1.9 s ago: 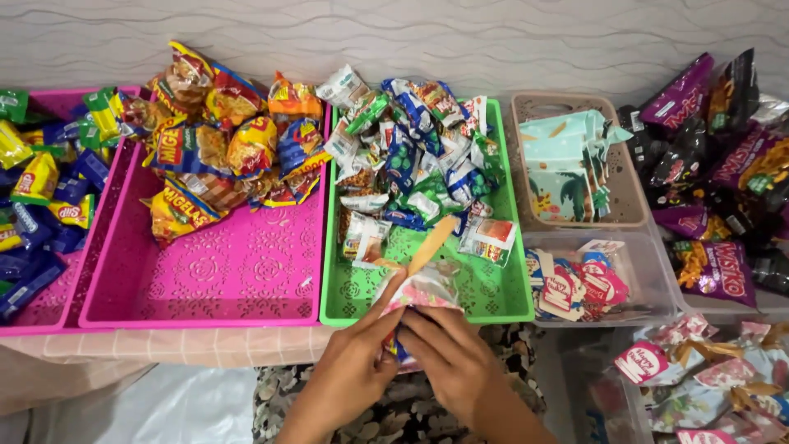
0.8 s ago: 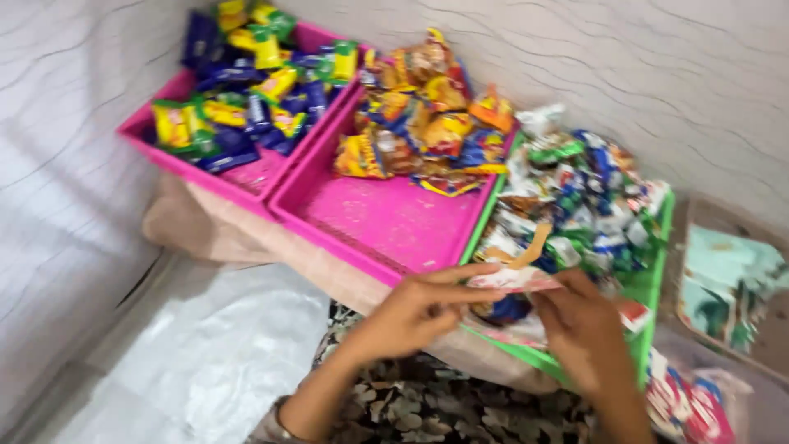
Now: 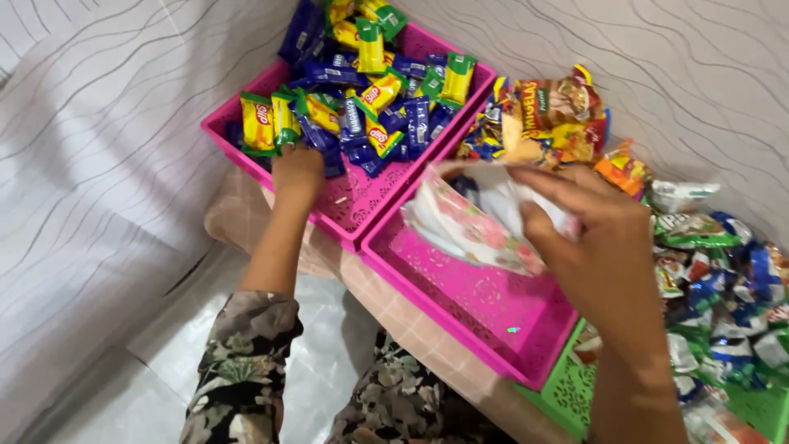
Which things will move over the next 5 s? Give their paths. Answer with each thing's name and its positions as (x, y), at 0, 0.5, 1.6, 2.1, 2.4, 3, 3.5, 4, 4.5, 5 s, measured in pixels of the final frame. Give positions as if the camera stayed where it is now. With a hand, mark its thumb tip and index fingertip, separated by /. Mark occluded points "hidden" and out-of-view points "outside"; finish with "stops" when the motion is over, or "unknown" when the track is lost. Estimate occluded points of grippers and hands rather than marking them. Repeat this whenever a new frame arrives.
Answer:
pink floral gift bag with gold ribbon: (481, 220) (497, 216) outside outside outside (672, 436) (655, 411) outside outside outside
dark blue snack bar: (320, 146) (323, 140) outside outside hidden hidden hidden hidden hidden hidden
blue and yellow snack packet: (464, 189) (482, 193) hidden hidden hidden hidden hidden hidden hidden hidden
left hand: (311, 165)/(309, 164) (329, 160)/(309, 146) outside outside/(673, 425) outside (633, 440)/outside outside outside outside outside
right hand: (526, 214)/(514, 167) (535, 212)/(531, 167) outside outside outside outside (634, 435)/(632, 441) outside outside outside

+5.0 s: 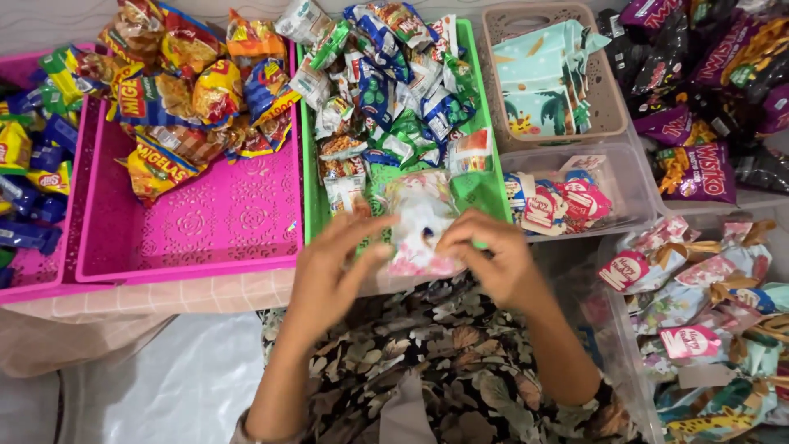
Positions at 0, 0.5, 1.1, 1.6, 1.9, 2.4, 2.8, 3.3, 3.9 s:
pink floral gift bag with gold ribbon: (422, 224) (454, 224) (420, 202) (445, 205) (444, 206) (428, 204) (416, 207) (420, 209) (423, 208)
pink and white rounded birthday tag: hidden hidden hidden hidden (583, 203) (439, 212) (422, 227) (423, 227) (441, 219)
left hand: (395, 255)/(401, 239) (464, 235)/(462, 237) (389, 215)/(400, 229) (414, 223)/(424, 237) (414, 226)/(424, 236) (412, 248)/(420, 226) (411, 232)/(401, 232) (414, 235)/(404, 234) (418, 235)/(411, 236)
right hand: (447, 244)/(443, 250) (477, 195)/(475, 197) (526, 119)/(540, 89) (565, 202)/(575, 183) (576, 210)/(577, 191) (459, 199)/(454, 198) (458, 197)/(456, 190) (441, 215)/(434, 205) (467, 194)/(462, 191)

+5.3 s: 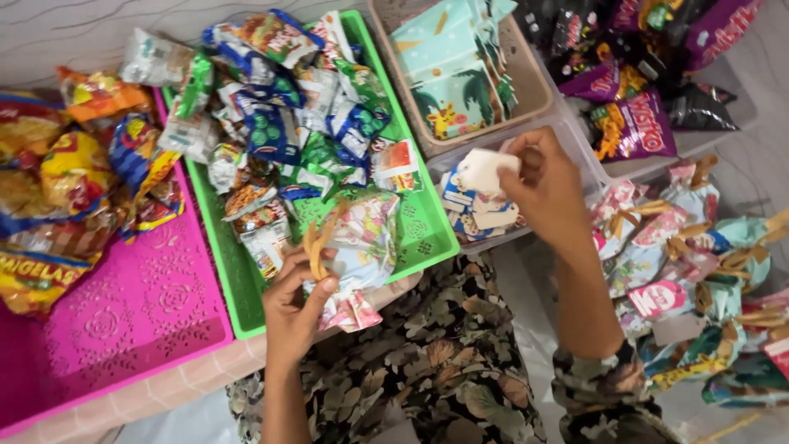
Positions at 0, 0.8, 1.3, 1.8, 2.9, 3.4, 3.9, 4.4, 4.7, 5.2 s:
pink floral gift bag with gold ribbon: (357, 253) (323, 254) (324, 256) (316, 265) (328, 270) (329, 269) (329, 268) (329, 272) (327, 281) (321, 262)
red-pink birthday tag with white back: (488, 171) (352, 295) (361, 306) (358, 253) hidden hidden hidden hidden hidden hidden
left hand: (337, 284)/(337, 283) (340, 300)/(328, 297) (336, 297)/(329, 295) (301, 292)/(310, 279) (319, 290)/(320, 284) (295, 287)/(303, 283) (297, 330)/(295, 318) (312, 343)/(319, 336) (326, 315)/(330, 301) (345, 307)/(322, 282)
right hand: (501, 178)/(508, 151) (343, 276)/(352, 267) (380, 257)/(393, 242) (332, 293)/(310, 278) (354, 284)/(361, 257) (406, 269)/(385, 238) (397, 268)/(368, 239) (406, 317)/(398, 321) (363, 324)/(360, 323) (337, 295)/(330, 283)

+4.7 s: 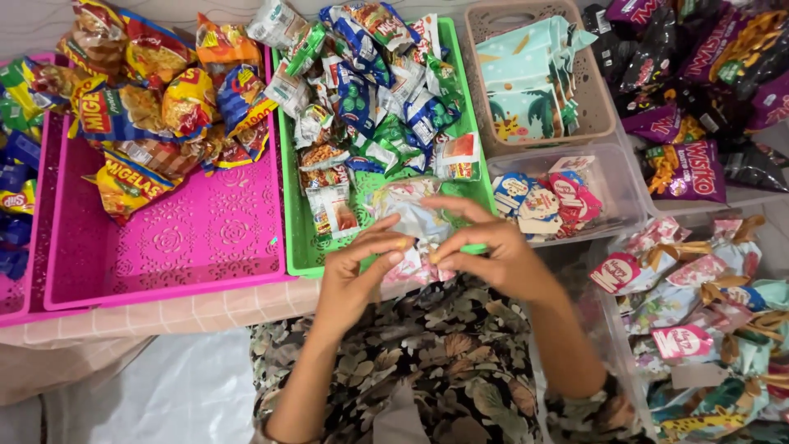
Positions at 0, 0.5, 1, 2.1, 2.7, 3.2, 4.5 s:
pink floral gift bag with gold ribbon: (413, 224) (407, 214) (406, 216) (410, 221) (407, 213) (399, 217) outside
red-pink birthday tag with white back: hidden hidden hidden (447, 254) (442, 264) (390, 261) outside
left hand: (401, 257)/(409, 245) (416, 257)/(405, 227) (408, 248)/(401, 253) (390, 234)/(382, 239) (366, 224)/(366, 231) (342, 217)/(341, 182) (380, 230)/(388, 206)
right hand: (437, 267)/(434, 265) (414, 243)/(411, 231) (423, 251)/(415, 256) (438, 237)/(440, 226) (445, 230)/(445, 215) (431, 207)/(382, 177) outside

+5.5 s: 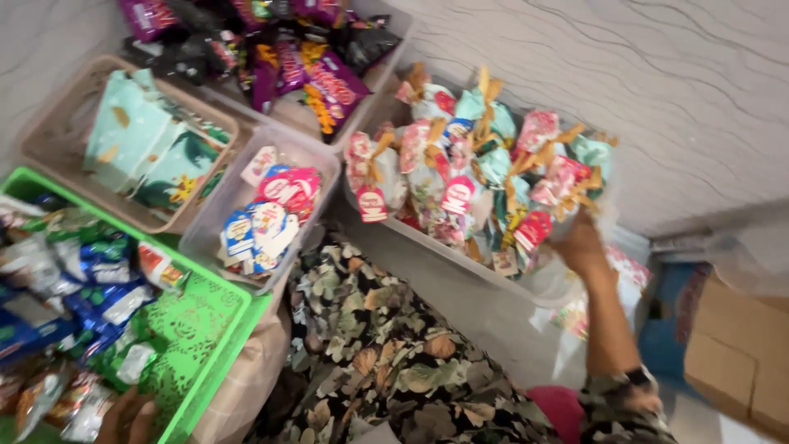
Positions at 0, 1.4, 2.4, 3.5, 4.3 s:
pink floral gift bag with gold ribbon: (552, 197) hidden (492, 244) stops
red-pink birthday tag with white back: (533, 231) hidden (484, 262) stops
mint giraffe-print gift bag: (148, 146) (155, 167) (23, 193) (206, 388) (189, 373)
left hand: (148, 410)/(136, 390) outside/(114, 427) outside outside outside
right hand: (559, 241)/(580, 206) (144, 190)/(80, 156) (7, 235)/(12, 216) (268, 427)/(238, 430) (232, 419)/(207, 415)

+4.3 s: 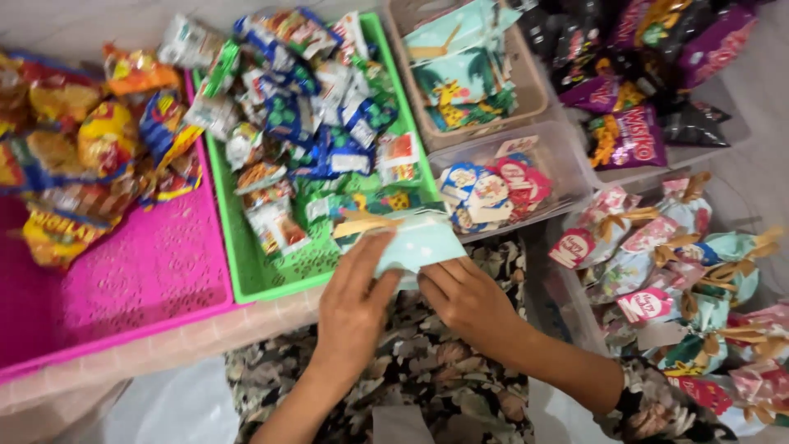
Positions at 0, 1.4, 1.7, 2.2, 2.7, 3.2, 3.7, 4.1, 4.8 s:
mint giraffe-print gift bag: (394, 234) (543, 157) (477, 160) (363, 188) (348, 218) (359, 228) (350, 244) (352, 234) (342, 224)
purple and black Twistko packet: (626, 139) (675, 293) (489, 254) (409, 252) (391, 248) (374, 244) (359, 241) (359, 225) hidden
small white, orange and green snack packet: (398, 157) (398, 157) (398, 157) (398, 157) (398, 157) (398, 157) (385, 152) (383, 156) (373, 243)
left hand: (390, 277)/(395, 262) (484, 218)/(529, 158) (427, 247)/(462, 193) (372, 256)/(397, 213) (370, 283)/(393, 238) (356, 295)/(385, 252) (340, 292)/(334, 242) (324, 278)/(326, 224) (344, 267)/(344, 206)
right hand: (430, 295)/(422, 276) (683, 279)/(736, 228) (521, 275)/(535, 248) (417, 264)/(401, 257) (392, 269)/(389, 260) (375, 276)/(367, 263) (411, 167)/(376, 139) (404, 168)/(388, 141) (381, 232)/(358, 233)

